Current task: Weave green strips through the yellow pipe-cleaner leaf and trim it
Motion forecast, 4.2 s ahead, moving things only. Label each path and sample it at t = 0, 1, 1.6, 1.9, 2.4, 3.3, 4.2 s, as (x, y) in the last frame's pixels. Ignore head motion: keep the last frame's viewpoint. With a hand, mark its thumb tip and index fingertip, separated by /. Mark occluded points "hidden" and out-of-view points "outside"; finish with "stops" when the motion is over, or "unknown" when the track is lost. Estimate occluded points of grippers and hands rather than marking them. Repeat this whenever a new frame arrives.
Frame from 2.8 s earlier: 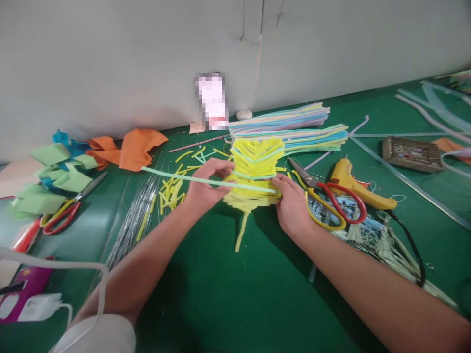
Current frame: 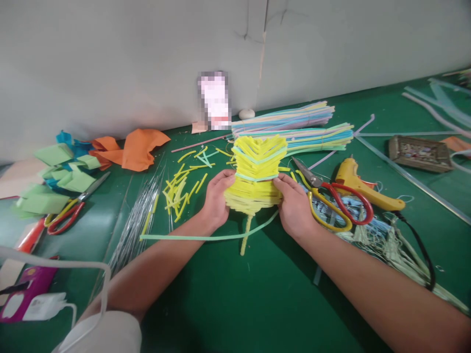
yellow pipe-cleaner leaf: (255, 178) (255, 179) (254, 180) (254, 180) (254, 178) (256, 177) (278, 165)
left hand: (235, 178)/(234, 179) (237, 179)/(232, 181) (234, 183)/(231, 180) (236, 179)/(234, 180) (235, 178)/(230, 181) (235, 178)/(239, 179) (260, 229)/(262, 214)
right hand: (273, 179)/(271, 179) (271, 179)/(268, 179) (271, 179)/(268, 180) (272, 178)/(269, 179) (271, 179)/(269, 179) (272, 178)/(270, 177) (295, 172)/(293, 176)

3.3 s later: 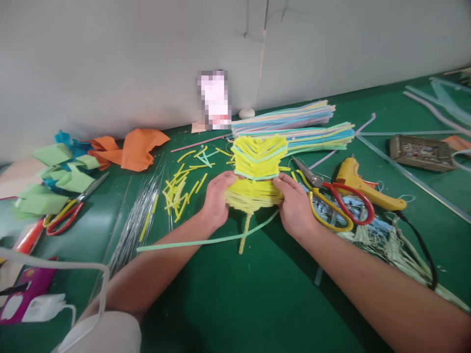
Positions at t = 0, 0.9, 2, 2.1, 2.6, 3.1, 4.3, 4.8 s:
yellow pipe-cleaner leaf: (256, 176) (279, 165) (268, 173) (267, 174) (262, 177) (257, 180) (254, 180) (253, 183)
light green pipe cleaner: (233, 238) (235, 230) (203, 165) (205, 165) (214, 174) (228, 182) (237, 180) (237, 183)
left hand: (235, 178)/(239, 179) (260, 229)/(262, 214) (173, 147)/(198, 170) (171, 147)/(196, 171) (217, 167)/(219, 170) (243, 178)/(239, 164) (240, 181)/(248, 172) (245, 185)/(250, 176)
right hand: (273, 178)/(271, 177) (295, 172)/(293, 176) (287, 176)/(286, 179) (286, 177)/(283, 179) (282, 178)/(279, 180) (276, 181)/(275, 183) (272, 180)/(276, 173) (266, 185)/(273, 173)

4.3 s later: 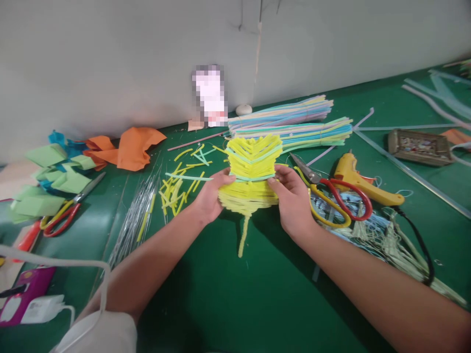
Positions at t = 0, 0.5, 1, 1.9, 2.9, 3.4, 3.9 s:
yellow pipe-cleaner leaf: (251, 177) (250, 180) (244, 180) (253, 176) (249, 181) (252, 189) (248, 194)
light green pipe cleaner: (234, 178) (234, 181) (232, 180) (243, 179) (246, 180) (249, 190) (247, 199)
left hand: (237, 178)/(245, 169) (242, 183)/(247, 174) (237, 180)/(241, 173) (238, 183)/(237, 173) (239, 182)/(234, 169) (229, 178)/(245, 176) (249, 198)/(254, 197)
right hand: (269, 178)/(273, 170) (263, 183)/(270, 170) (262, 185)/(258, 185) (294, 169)/(294, 173) (281, 172)/(279, 172) (266, 187)/(258, 187) (255, 197)/(249, 197)

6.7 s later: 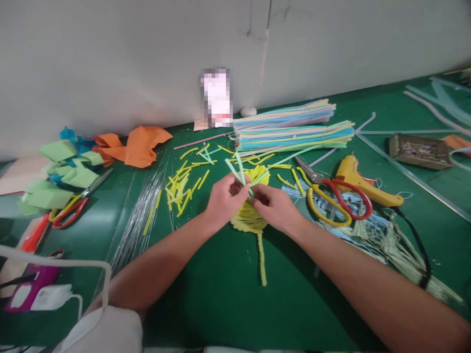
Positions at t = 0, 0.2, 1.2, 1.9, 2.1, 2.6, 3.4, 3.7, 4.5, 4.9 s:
yellow pipe-cleaner leaf: (252, 199) (252, 198) (255, 199) (253, 199) (253, 198) (252, 191) (254, 177) stops
light green pipe cleaner: (249, 192) (250, 192) (253, 195) (253, 197) (253, 197) (252, 191) (254, 179) (254, 179) (254, 182) (254, 185)
left hand: (249, 187)/(249, 184) (248, 186)/(248, 182) (254, 197)/(252, 195) (250, 199)/(253, 195) (249, 199)/(254, 193) (246, 189)/(248, 188) (237, 178)/(230, 179) (237, 180)/(230, 181) (242, 180)/(230, 179) (257, 192)/(255, 180)
right hand: (254, 202)/(250, 201) (257, 198)/(251, 196) (253, 192)/(256, 192) (257, 192)/(259, 193) (258, 190)/(260, 192) (260, 189)/(260, 191) (274, 177)/(277, 176) (265, 179)/(266, 172) (260, 185)/(262, 174) (261, 185)/(263, 177)

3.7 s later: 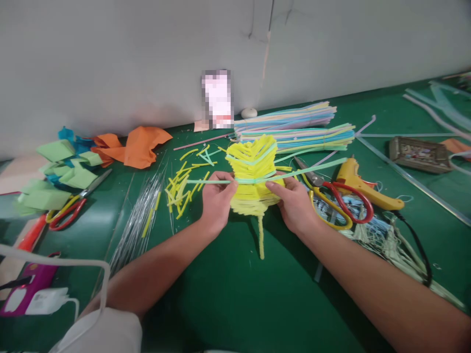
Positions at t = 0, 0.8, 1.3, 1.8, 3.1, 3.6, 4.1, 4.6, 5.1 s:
light green pipe cleaner: (255, 181) (255, 185) (255, 187) stops
left hand: (238, 182)/(231, 183) (243, 183)/(231, 181) (258, 195)/(256, 182) (258, 196)/(258, 181) (260, 197)/(258, 170) (259, 194)/(256, 169) (262, 192)/(258, 165) (264, 193)/(261, 174) (262, 191)/(259, 171)
right hand: (266, 181)/(267, 174) (262, 187)/(263, 176) (262, 187)/(264, 180) (257, 193)/(259, 182) (282, 176)/(274, 182) (284, 178)/(293, 191) (278, 182)/(276, 178) (275, 182)/(280, 183) (275, 180)/(277, 185)

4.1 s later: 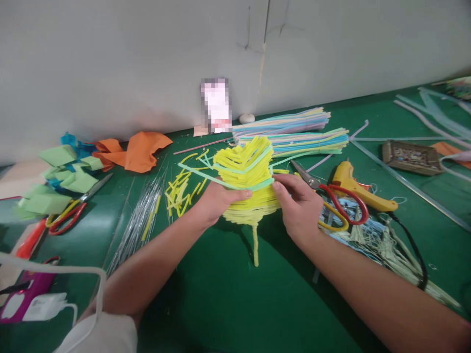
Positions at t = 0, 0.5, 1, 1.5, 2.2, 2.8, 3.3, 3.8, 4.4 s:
yellow pipe-cleaner leaf: (248, 184) (251, 185) (249, 185) (249, 186) (257, 183) (260, 179) (262, 178) (244, 193) (251, 196)
light green pipe cleaner: (249, 189) (251, 191) (250, 191) (249, 191) (254, 186) (257, 179) (260, 176) (243, 198) (251, 196)
left hand: (259, 194)/(255, 168) (261, 196)/(258, 177) (259, 194)/(257, 174) (260, 194)/(258, 179) (248, 179)/(252, 182) (241, 176)/(240, 178) (250, 186)/(262, 187) (249, 183)/(256, 190) (242, 201)/(241, 199)
right hand: (274, 185)/(273, 181) (272, 185)/(276, 186) (271, 183)/(274, 188) (268, 184)/(270, 191) (278, 180)/(279, 185) (271, 181)/(267, 176) (263, 186)/(251, 185) (266, 186)/(270, 188) (271, 188)/(267, 186)

